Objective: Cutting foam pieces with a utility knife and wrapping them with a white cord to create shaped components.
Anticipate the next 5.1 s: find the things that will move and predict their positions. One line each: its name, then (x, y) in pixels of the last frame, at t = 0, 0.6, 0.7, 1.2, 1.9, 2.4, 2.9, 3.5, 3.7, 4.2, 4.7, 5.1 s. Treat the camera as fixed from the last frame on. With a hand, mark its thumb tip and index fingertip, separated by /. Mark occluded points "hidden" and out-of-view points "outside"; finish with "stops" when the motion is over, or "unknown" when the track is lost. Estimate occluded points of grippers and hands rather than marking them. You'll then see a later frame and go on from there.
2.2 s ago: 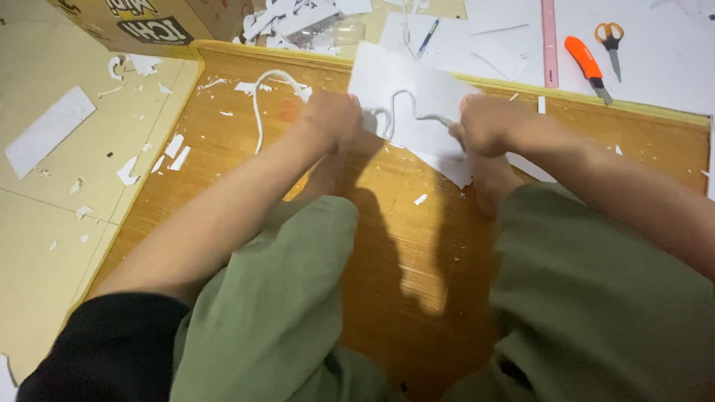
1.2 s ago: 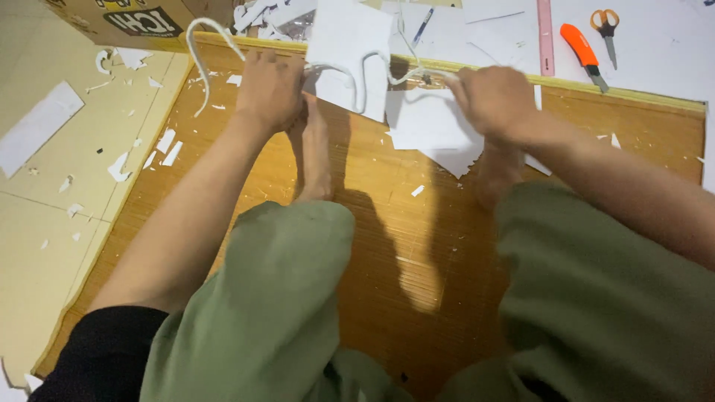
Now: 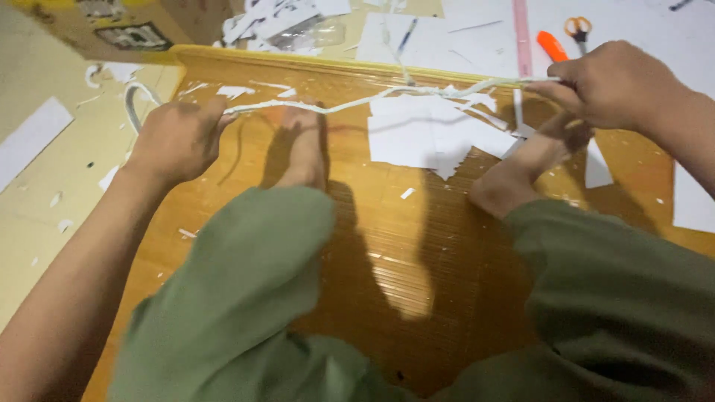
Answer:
wavy white cord: (380, 96) (444, 55) (464, 26) outside (439, 177) (441, 168) (490, 83) (497, 68) (501, 54) (485, 49) (466, 66) (468, 94)
white rectangular foam sheet: (402, 130) (402, 130) (402, 130) (402, 130) (430, 150) (436, 165) (451, 104) stops
white foam sheet with jagged edge: (445, 154) (445, 154) (445, 154) (445, 154) (462, 173) (469, 164) (460, 145) stops
left hand: (225, 120)/(208, 121) (272, 81)/(256, 77) (262, 66)/(243, 67) (386, 12)/(363, 19) (436, 143)/(415, 117) (438, 146)/(422, 129) (465, 92)/(457, 107) (453, 68)/(452, 85) (448, 65)/(447, 83) (449, 73)/(447, 94) (431, 87)/(419, 96) (374, 142)/(367, 143)
right hand: (534, 86)/(571, 104) (590, 46)/(605, 57) outside/(643, 18) outside (508, 167)/(521, 191) (499, 151)/(503, 173) (558, 107)/(559, 123) (567, 97)/(547, 121) (586, 80)/(574, 90) (535, 31)/(542, 16) (517, 52)/(529, 51) (520, 56)/(528, 60)

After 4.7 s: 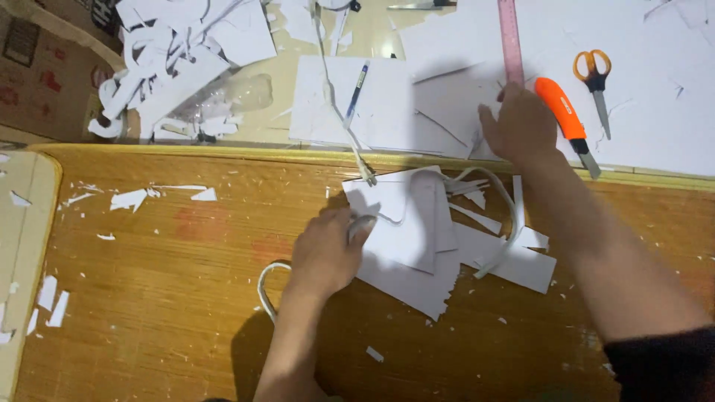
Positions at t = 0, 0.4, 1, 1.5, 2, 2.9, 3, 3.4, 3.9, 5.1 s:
wavy white cord: (413, 176) (423, 175) (439, 170) (387, 146) (388, 156) (403, 196) (412, 224) outside outside outside
left hand: (363, 226)/(352, 220) (304, 273)/(297, 266) (308, 262)/(316, 256) (328, 217)/(329, 182) (310, 199)/(320, 188) (323, 213)/(320, 201) (309, 237)/(298, 218) (222, 377)/(173, 384) outside outside
right hand: (484, 109)/(502, 103) (489, 106)/(501, 107) (492, 115)/(499, 117) (488, 108)/(507, 117) (494, 124)/(510, 118) (530, 319)/(545, 337) (530, 344)/(550, 365) outside unknown

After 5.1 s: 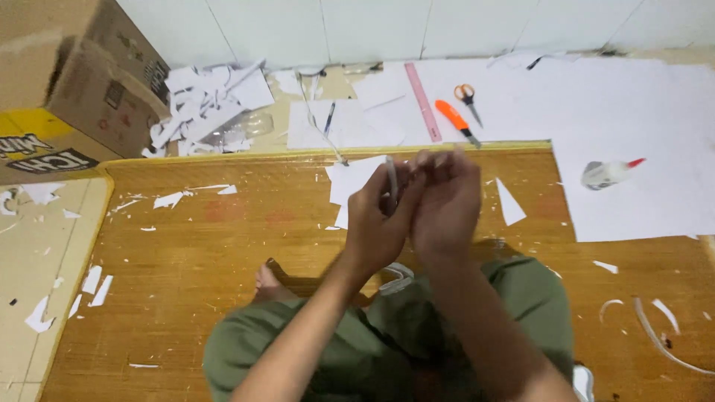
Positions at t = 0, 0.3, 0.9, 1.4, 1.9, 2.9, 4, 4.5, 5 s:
wavy white cord: (397, 277) (390, 209) (396, 202) (381, 207) (377, 216) (366, 234) (386, 210) (379, 203) (378, 215)
small thin metal pin: hidden hidden (375, 153) (376, 167) (374, 173) hidden (390, 165) (373, 170) (369, 170)
left hand: (422, 177)/(402, 199) (394, 148)/(390, 158) (368, 156)/(370, 163) (365, 159)/(368, 167) (369, 164)/(367, 171) (376, 180)/(373, 187) (368, 163)/(379, 181) (364, 159)/(377, 175) (366, 162)/(374, 181)
right hand: (462, 154)/(442, 170) (437, 108)/(424, 111) (380, 169)/(383, 152) (389, 160)/(379, 165) (376, 185)/(377, 182) (384, 193)/(379, 171) (401, 169)/(405, 162) (384, 175)/(389, 171) (379, 177)/(386, 169)

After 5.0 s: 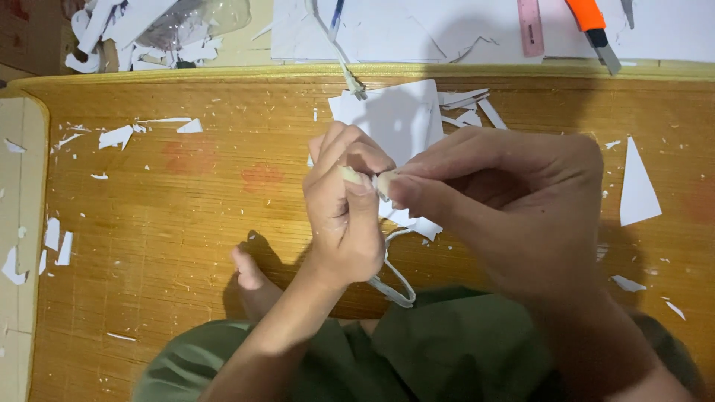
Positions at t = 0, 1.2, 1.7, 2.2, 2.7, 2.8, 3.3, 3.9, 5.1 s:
wavy white cord: (391, 293) (394, 298) (391, 299) (371, 289) (371, 287) (371, 285) stops
small thin metal pin: (378, 182) (385, 184) (390, 179) (414, 189) hidden hidden hidden hidden hidden
left hand: (370, 171)/(391, 186) (364, 177)/(376, 203) (367, 172)/(387, 184) (388, 170)/(388, 189) (366, 168)/(371, 207) (366, 168)/(369, 207) (364, 166)/(368, 204) (368, 158)/(368, 202) (370, 158)/(376, 195)
right hand: (401, 197)/(417, 184) (400, 190)/(414, 183) (410, 193)/(431, 193) (426, 203)/(422, 204) (398, 207)/(414, 279) (396, 209)/(416, 283) (398, 208)/(414, 281) (400, 199)/(419, 269) (401, 191)/(412, 238)

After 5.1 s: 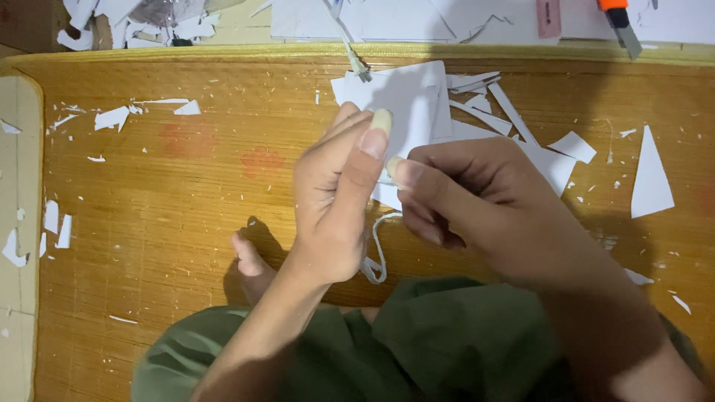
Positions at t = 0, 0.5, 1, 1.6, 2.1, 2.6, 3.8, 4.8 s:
wavy white cord: (374, 274) (412, 282) (447, 318) (464, 322) (445, 267) (419, 269) (429, 313) (411, 324)
small thin metal pin: hidden (324, 132) (376, 96) (412, 106) hidden hidden hidden hidden
left hand: (378, 141)/(384, 181) (254, 116)/(367, 187) (301, 130)/(423, 195) (335, 126)/(437, 209) (387, 125)/(396, 106) (369, 117)/(373, 120) (368, 136)/(356, 165) (354, 131)/(388, 127)
right hand: (410, 178)/(422, 228) (413, 186)/(433, 134) (422, 174)/(418, 139) (433, 149)/(430, 140) (429, 146)/(427, 142) (390, 182)/(399, 190) (389, 196)/(374, 212) (391, 192)/(370, 205)

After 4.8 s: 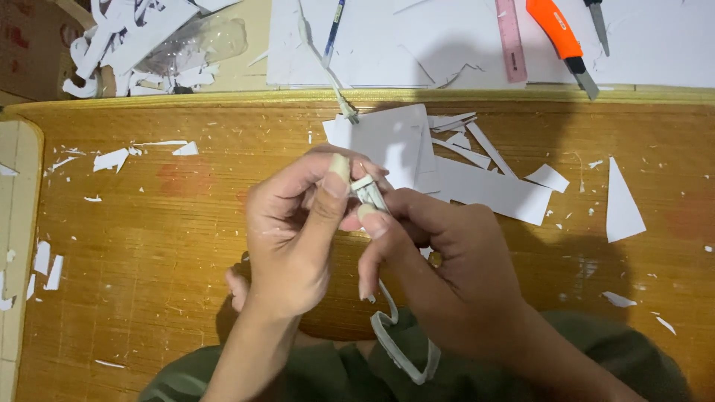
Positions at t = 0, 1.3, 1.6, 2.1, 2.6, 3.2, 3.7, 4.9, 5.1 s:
wavy white cord: (398, 355) (399, 321) (395, 323) (385, 302) (373, 287) (341, 287) (318, 289) hidden hidden
white cord with pronged plug: (306, 36) (306, 36) (306, 36) (306, 36) (306, 36) (306, 36) (287, 19) hidden hidden
left hand: (344, 182)/(373, 177) (338, 186)/(370, 187) (333, 186)/(372, 187) (342, 169)/(351, 163) (332, 137)/(351, 152) (294, 137)/(312, 144) (232, 121)/(275, 134) unknown
right hand: (377, 233)/(358, 245) (381, 235)/(353, 273) (375, 234)/(347, 256) (369, 227)/(356, 210) (419, 227)/(429, 194) (387, 184)/(397, 174) (343, 70)/(353, 61) unknown

